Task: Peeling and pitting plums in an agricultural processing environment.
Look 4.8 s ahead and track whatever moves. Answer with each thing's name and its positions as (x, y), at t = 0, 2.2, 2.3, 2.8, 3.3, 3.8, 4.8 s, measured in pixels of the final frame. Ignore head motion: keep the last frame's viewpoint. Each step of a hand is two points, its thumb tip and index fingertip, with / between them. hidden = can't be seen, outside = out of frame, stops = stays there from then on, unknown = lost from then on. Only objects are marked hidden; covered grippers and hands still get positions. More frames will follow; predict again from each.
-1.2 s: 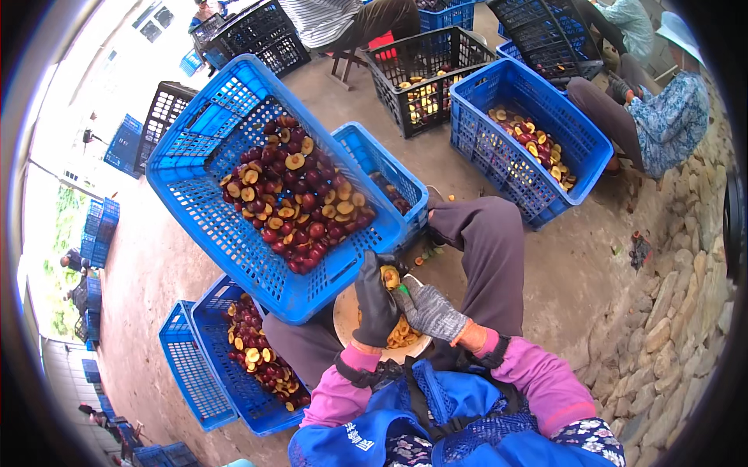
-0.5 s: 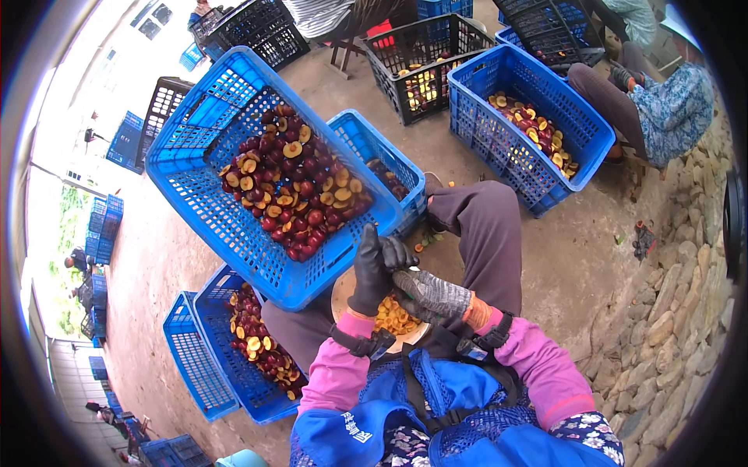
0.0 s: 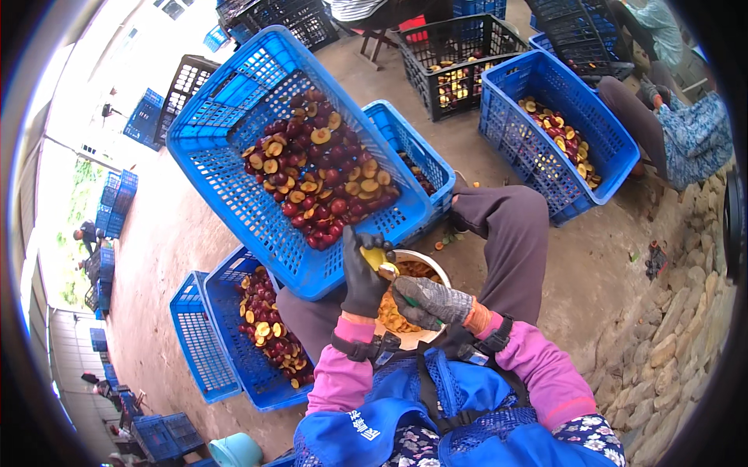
green-handled pitting tool: (403, 286) (391, 299) (391, 300) (397, 283) (398, 292) (398, 288) (394, 312)
plum half: hidden (381, 245) (380, 247) (362, 265) (382, 284) (384, 278) (345, 278)
left hand: (341, 231)/(364, 242) (365, 235)/(368, 225) (374, 244)/(375, 234) (368, 255)/(363, 243) (373, 273)/(380, 264) (365, 263)/(384, 252) (315, 251)/(333, 270)
right hand: (406, 290)/(402, 300) (399, 287)/(391, 304) (394, 288)/(387, 307) (401, 300)/(400, 296) (399, 307)/(398, 295) (397, 304)/(390, 291) (418, 331)/(403, 323)

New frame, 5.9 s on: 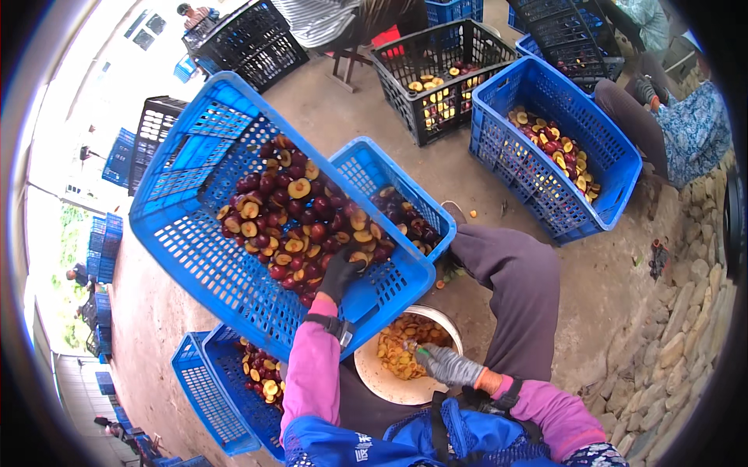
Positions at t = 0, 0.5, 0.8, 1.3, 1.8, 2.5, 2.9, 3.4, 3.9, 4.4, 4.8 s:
green-handled pitting tool: (421, 350) (421, 347) (426, 357) (418, 358) (420, 355) (409, 375) (414, 363) (416, 335) (425, 356) (435, 359) (422, 361)
plum half: (359, 259) (405, 353) (412, 360) (409, 360) (419, 348) hidden hidden hidden hidden hidden hidden
plum half: hidden hidden hidden hidden hidden hidden hidden (378, 324) (415, 356) (439, 359) (432, 373)
left hand: (365, 261)/(361, 247) (412, 354)/(398, 336) (407, 358)/(396, 343) (392, 344)/(411, 342) (387, 317)/(424, 341) (354, 263)/(355, 248) (360, 259)/(357, 245) (390, 326)/(379, 308) (415, 350)/(402, 334) (443, 333)/(447, 349) (441, 349)/(446, 359)
right hand: (426, 363)/(419, 356) (420, 359)/(423, 347) (427, 372)/(425, 360) (426, 381)/(409, 361) (433, 374)/(420, 369) (409, 382)/(414, 373) (412, 376)/(416, 369) (422, 355)/(416, 335) (424, 371)/(421, 359) (428, 373)/(422, 363) (428, 389)/(416, 370)

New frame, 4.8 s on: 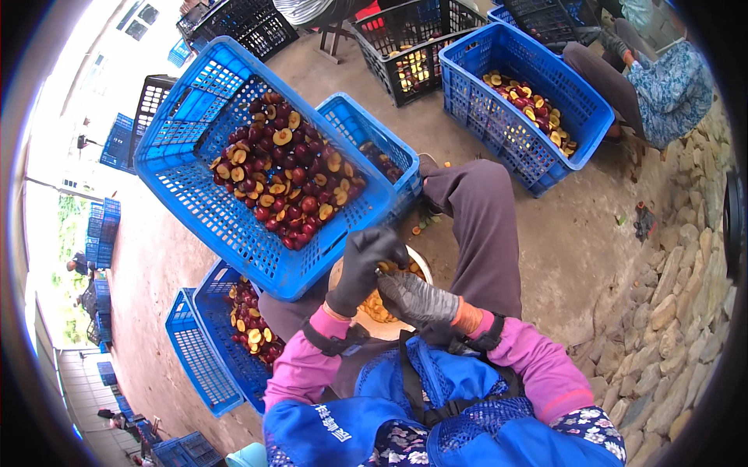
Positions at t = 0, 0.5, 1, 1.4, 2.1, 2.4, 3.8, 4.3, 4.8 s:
green-handled pitting tool: (383, 274) (375, 300) (379, 302) (386, 270) (379, 265) (385, 264) (375, 302) (380, 299) (385, 292)
plum half: hidden hidden hidden (301, 198) (359, 255) (367, 251) hidden hidden hidden
left hand: (390, 239)/(397, 255) (258, 263)/(253, 266) (337, 212)/(327, 210) (292, 187)/(305, 184) (358, 242)/(356, 233) (343, 224)/(381, 240) (264, 260)/(264, 263) (351, 200)/(347, 194) (348, 202)/(344, 196)
right hand: (391, 306)/(378, 284) (374, 306)/(381, 300) (376, 306)/(388, 304) (392, 284)/(381, 271) (376, 267)/(382, 262) (383, 278)/(376, 265) (373, 306)/(383, 300) (377, 304)/(387, 301) (380, 300)/(388, 293)

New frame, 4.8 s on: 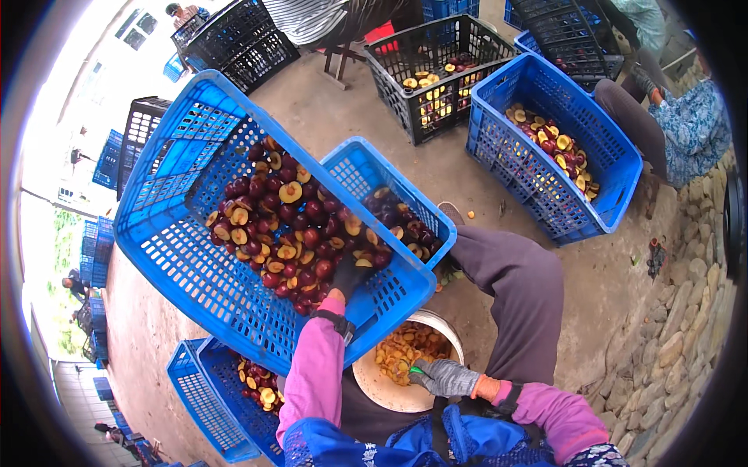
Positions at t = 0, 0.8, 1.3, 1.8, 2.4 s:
green-handled pitting tool: (416, 370) (434, 362) (426, 367) (424, 356) (430, 376)
plum half: (363, 262) (416, 357) (414, 368) (410, 351) (421, 373)
left hand: (368, 263)/(363, 254) (424, 351)/(416, 342) (385, 353)/(413, 344) (385, 331)/(404, 325) (391, 346)/(419, 353)
right hand: (413, 380)/(418, 369) (432, 372)/(433, 353) (425, 381)/(415, 369) (425, 368)/(418, 354) (427, 392)/(423, 379)

